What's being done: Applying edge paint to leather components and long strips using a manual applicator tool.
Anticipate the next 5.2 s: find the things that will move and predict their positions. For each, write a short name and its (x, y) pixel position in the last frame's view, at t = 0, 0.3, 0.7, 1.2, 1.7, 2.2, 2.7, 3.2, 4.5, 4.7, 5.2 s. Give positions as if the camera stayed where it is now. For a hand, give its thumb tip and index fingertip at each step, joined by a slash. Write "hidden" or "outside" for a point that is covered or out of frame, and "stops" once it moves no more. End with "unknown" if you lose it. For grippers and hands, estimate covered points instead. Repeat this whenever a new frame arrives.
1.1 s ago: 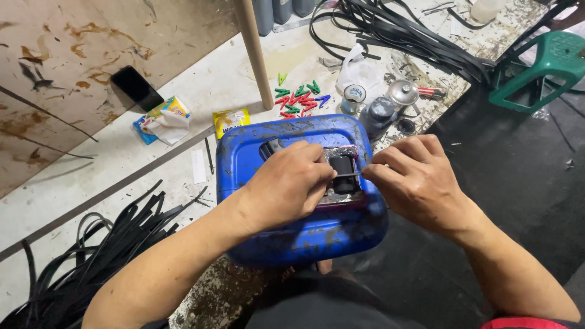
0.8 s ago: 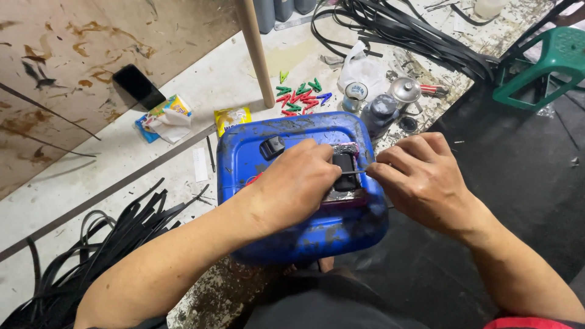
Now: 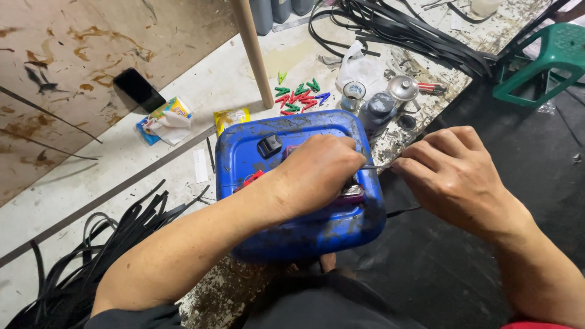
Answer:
long black leather strip: (378, 167) (384, 164) (381, 160) (372, 161) (371, 164) (405, 185) (376, 235) (395, 279) outside outside outside
left hand: (344, 171)/(347, 175) (346, 167)/(347, 170) (354, 165)/(360, 161) (348, 164)/(352, 163) (349, 167)/(350, 164) (375, 184)/(365, 188) (366, 234)/(363, 247) (390, 289)/(390, 295) outside outside outside
right hand: (406, 156)/(402, 166) (411, 154)/(413, 168) (408, 152)/(419, 169) (397, 158)/(412, 180) (396, 167)/(408, 186) (426, 206)/(435, 211) (389, 255)/(393, 254) (402, 289)/(415, 290) outside outside outside

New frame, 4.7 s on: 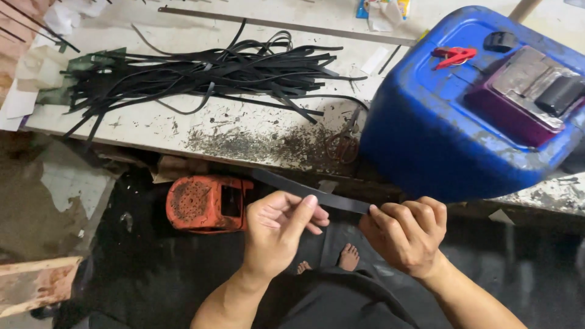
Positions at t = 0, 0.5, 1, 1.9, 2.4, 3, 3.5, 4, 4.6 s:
long black leather strip: (346, 204) (283, 220) (253, 225) (237, 248) (231, 261) (232, 265) (235, 267) (243, 269) (249, 270)
left hand: (315, 199)/(319, 213) (274, 227)/(284, 233) (243, 234)/(248, 240) (228, 256)/(236, 257) (227, 269)/(235, 273) (217, 276)/(226, 283) (237, 271)/(248, 280) (232, 277)/(243, 294) (243, 275)/(259, 283)
right hand: (370, 205)/(373, 211) (296, 220)/(302, 222) (266, 226)/(269, 229) (244, 245)/(248, 250) (236, 262)/(244, 260) (246, 260)/(252, 263) (232, 273)/(243, 273) (253, 272)/(260, 268) (251, 275)/(260, 272)

